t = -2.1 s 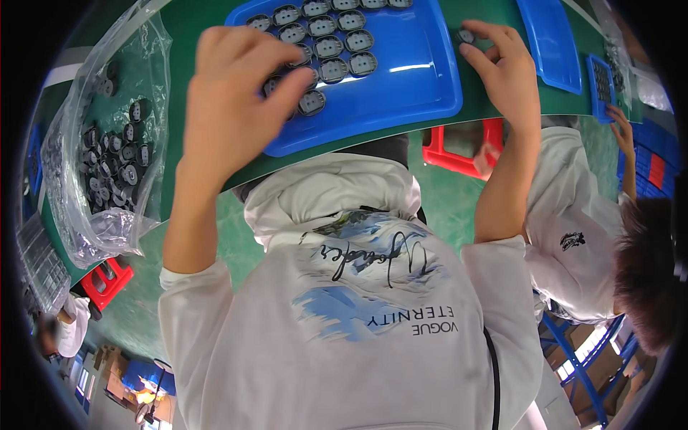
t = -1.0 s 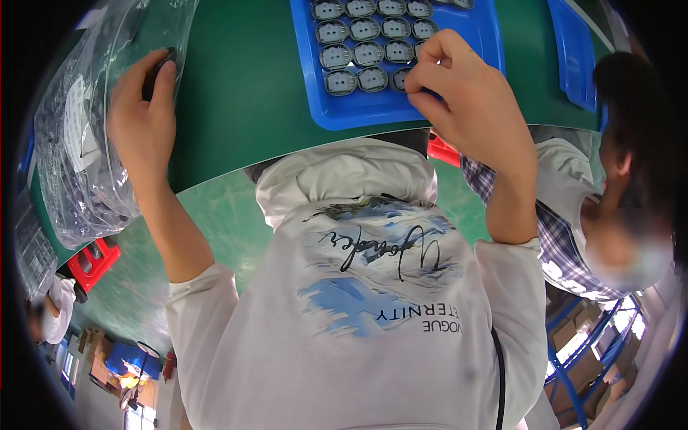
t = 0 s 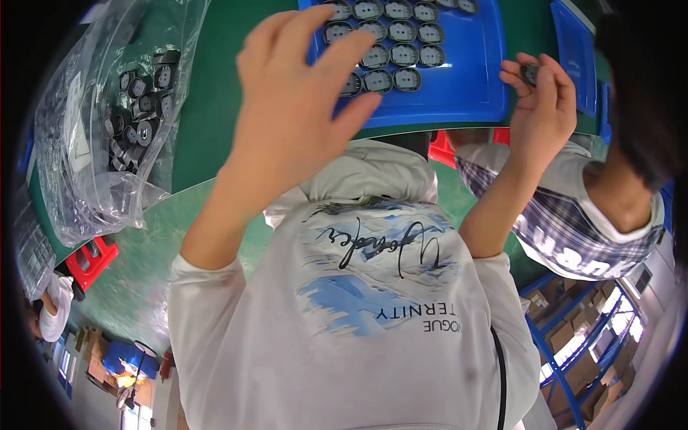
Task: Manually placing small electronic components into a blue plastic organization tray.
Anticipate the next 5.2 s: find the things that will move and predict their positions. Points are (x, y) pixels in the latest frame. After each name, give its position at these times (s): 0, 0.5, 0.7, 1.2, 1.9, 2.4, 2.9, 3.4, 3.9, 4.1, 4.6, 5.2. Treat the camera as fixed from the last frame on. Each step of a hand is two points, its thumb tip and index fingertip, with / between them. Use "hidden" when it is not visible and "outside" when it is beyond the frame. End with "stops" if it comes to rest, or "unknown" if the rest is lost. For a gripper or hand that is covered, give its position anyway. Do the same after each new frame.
blue plastic tray: (406, 45) (249, 58) (311, 101) stops
small grey oval component: (530, 74) (352, 34) (355, 48) (407, 71) (319, 103) (301, 89) (307, 103) (314, 118) stops
small grey oval component: hidden hidden hidden hidden hidden hidden hidden hidden (411, 87) (404, 84) (361, 82) (345, 76)
left hand: (350, 95)/(366, 36) (227, 92)/(230, 56) (226, 95)/(228, 61) (161, 96)/(154, 87) (169, 102)/(159, 95) (175, 95)/(162, 86) (318, 77)/(321, 33) outside (301, 10)/outside (309, 6)/outside (339, 91)/(343, 78) (335, 80)/(332, 77)
right hand: (535, 68)/(529, 55) (347, 24)/(361, 23) (352, 42)/(366, 40) (403, 73)/(405, 58) (337, 107)/(337, 99) (317, 99)/(315, 92) (308, 64)/(303, 51) (403, 80)/(407, 60) (406, 90)/(418, 71) (398, 87)/(408, 69) (371, 92)/(371, 81) (359, 85)/(355, 78)

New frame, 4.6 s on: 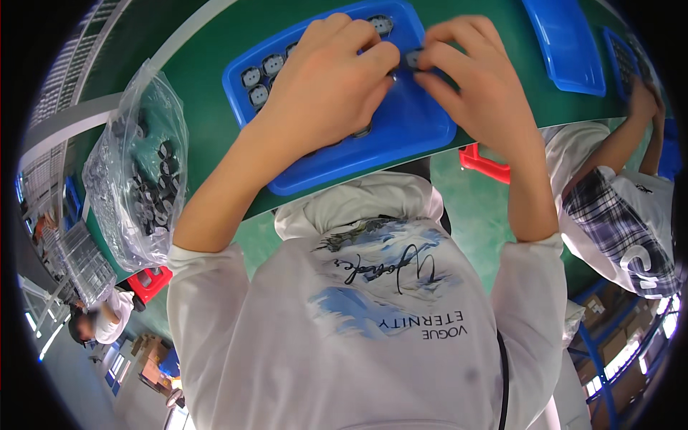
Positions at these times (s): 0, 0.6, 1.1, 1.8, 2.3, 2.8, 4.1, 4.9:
small grey oval component: (415, 59) (391, 49) hidden hidden hidden hidden (404, 59) (404, 59)
small grey oval component: hidden hidden hidden hidden hidden hidden (394, 89) (413, 77)
small grey oval component: hidden hidden hidden hidden hidden hidden (502, 65) (464, 67)
left hand: (385, 79)/(385, 58) (376, 66)/(370, 62) (233, 133)/(221, 125) (195, 151)/(184, 139) (206, 147)/(199, 126) (246, 161)/(240, 142) (381, 108)/(385, 90) (416, 84)/(421, 75)
right hand: (433, 75)/(429, 56) (412, 66)/(404, 57) (357, 53)/(333, 29) (195, 114)/(181, 114) (183, 118)/(171, 113) (204, 93)/(205, 86) (495, 70)/(501, 55) (485, 79)/(493, 68)

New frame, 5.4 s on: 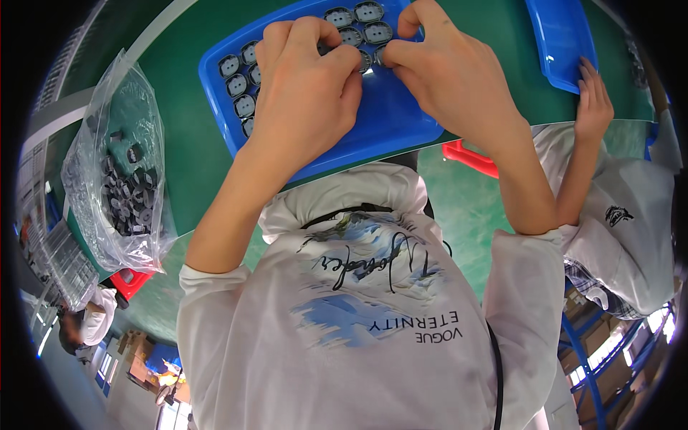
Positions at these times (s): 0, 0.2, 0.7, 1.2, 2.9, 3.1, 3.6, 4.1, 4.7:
small grey oval component: (362, 62) (356, 63) (344, 84) stops
small grey oval component: (384, 57) (376, 58) (374, 77) stops
small grey oval component: (431, 53) (431, 53) (431, 53) (431, 53) (354, 111) (347, 111) (375, 109) stops
small grey oval component: hidden hidden (504, 70) (486, 85) hidden hidden (477, 76) (468, 73) (469, 71)
left hand: (349, 75)/(354, 65) (341, 77)/(344, 66) (173, 124)/(160, 110) (135, 165)/(127, 151) (333, 123)/(332, 116) (330, 124)/(327, 113) (147, 172)/(140, 165) (136, 175)/(131, 164) (129, 165)/(126, 152)
right hand: (412, 69)/(411, 67) (393, 68)/(391, 61) (485, 61)/(496, 38) (470, 77)/(484, 56) (373, 126)/(373, 121) (366, 121)/(365, 110) (472, 79)/(473, 50) (464, 78)/(468, 53) (465, 80)/(472, 53)

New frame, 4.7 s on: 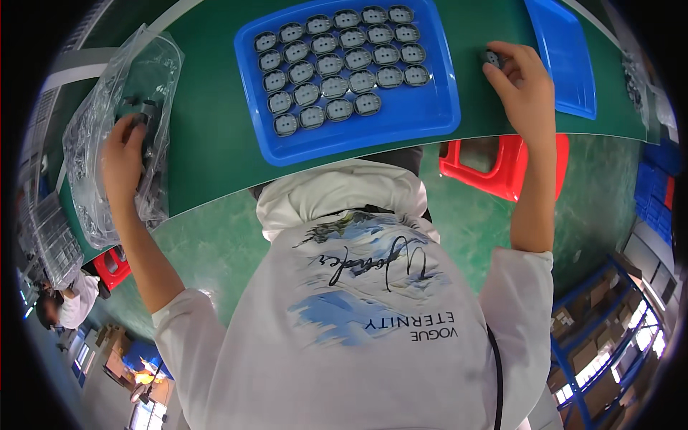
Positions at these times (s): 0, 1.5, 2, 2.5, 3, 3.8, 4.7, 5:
small grey oval component: (492, 58) (394, 99) stops
small grey oval component: hidden hidden (494, 63) (495, 76) (493, 79) (485, 76) (421, 102) (422, 103)
left hand: (135, 125)/(134, 114) (171, 134)/(169, 120) (138, 119)/(131, 110) (333, 58)/(333, 39) (342, 49)/(348, 19) (340, 51)/(350, 25) (230, 124)/(227, 117) (238, 126)/(233, 119)
right hand: (488, 67)/(495, 44) (404, 119)/(396, 97) (474, 83)/(483, 50) (493, 86)/(494, 62) (493, 88)/(494, 64) (484, 90)/(486, 66) (440, 114)/(439, 106) (440, 115)/(436, 106)

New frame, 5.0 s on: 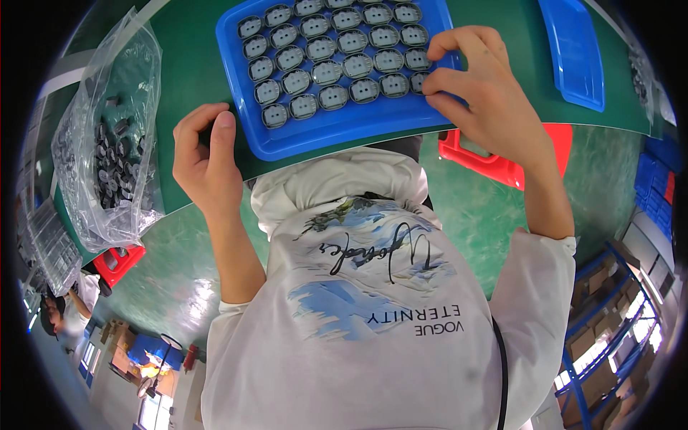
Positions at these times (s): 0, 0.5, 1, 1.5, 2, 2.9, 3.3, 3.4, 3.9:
blue plastic tray: (340, 67) (333, 42) outside hidden hidden hidden hidden hidden hidden
blue plastic tray: (573, 52) (573, 52) (573, 52) (573, 52) (486, 1) (328, 3) stops
clear plastic bag of components: (110, 140) (110, 140) (110, 140) (110, 140) (110, 140) (107, 155) (101, 161) (101, 160) (114, 150)
left hand: (222, 115)/(217, 108) (182, 99)/(192, 63) unknown
right hand: (441, 96)/(438, 86) (451, 49)/(450, 21) unknown

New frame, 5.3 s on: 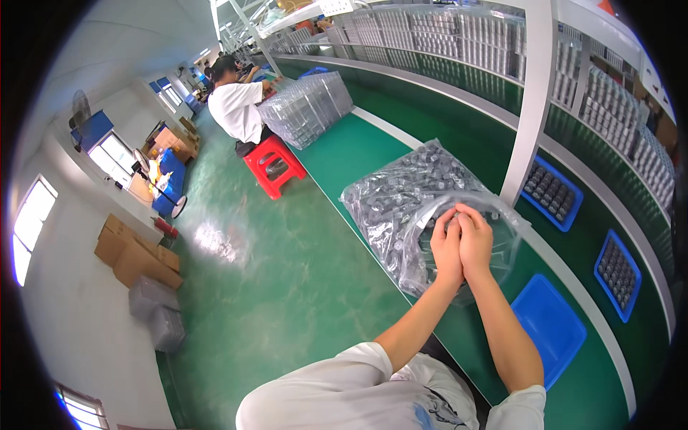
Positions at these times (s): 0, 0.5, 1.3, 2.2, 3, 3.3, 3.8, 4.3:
small grey oval component: hidden hidden (530, 354) (534, 320) (532, 320) (534, 319) (532, 317) hidden
small grey oval component: hidden hidden (535, 357) (540, 343) (536, 327) (539, 327) (538, 325) hidden
handful of grey components: (457, 224) (540, 346) (530, 396) stops
left hand: (454, 219)/(455, 209) (540, 324)/(545, 313) (520, 354)/(534, 350) (526, 323)/(531, 318) (526, 322)/(528, 316) (528, 321)/(534, 315) (532, 369)/(541, 367) (545, 346)/(549, 344)
right hand: (462, 215)/(455, 207) (557, 327)/(556, 314) (531, 363)/(541, 345) (537, 346)/(546, 338) (534, 339)/(537, 337) (537, 339)/(542, 337) (536, 389)/(545, 382) (544, 366)/(553, 363)

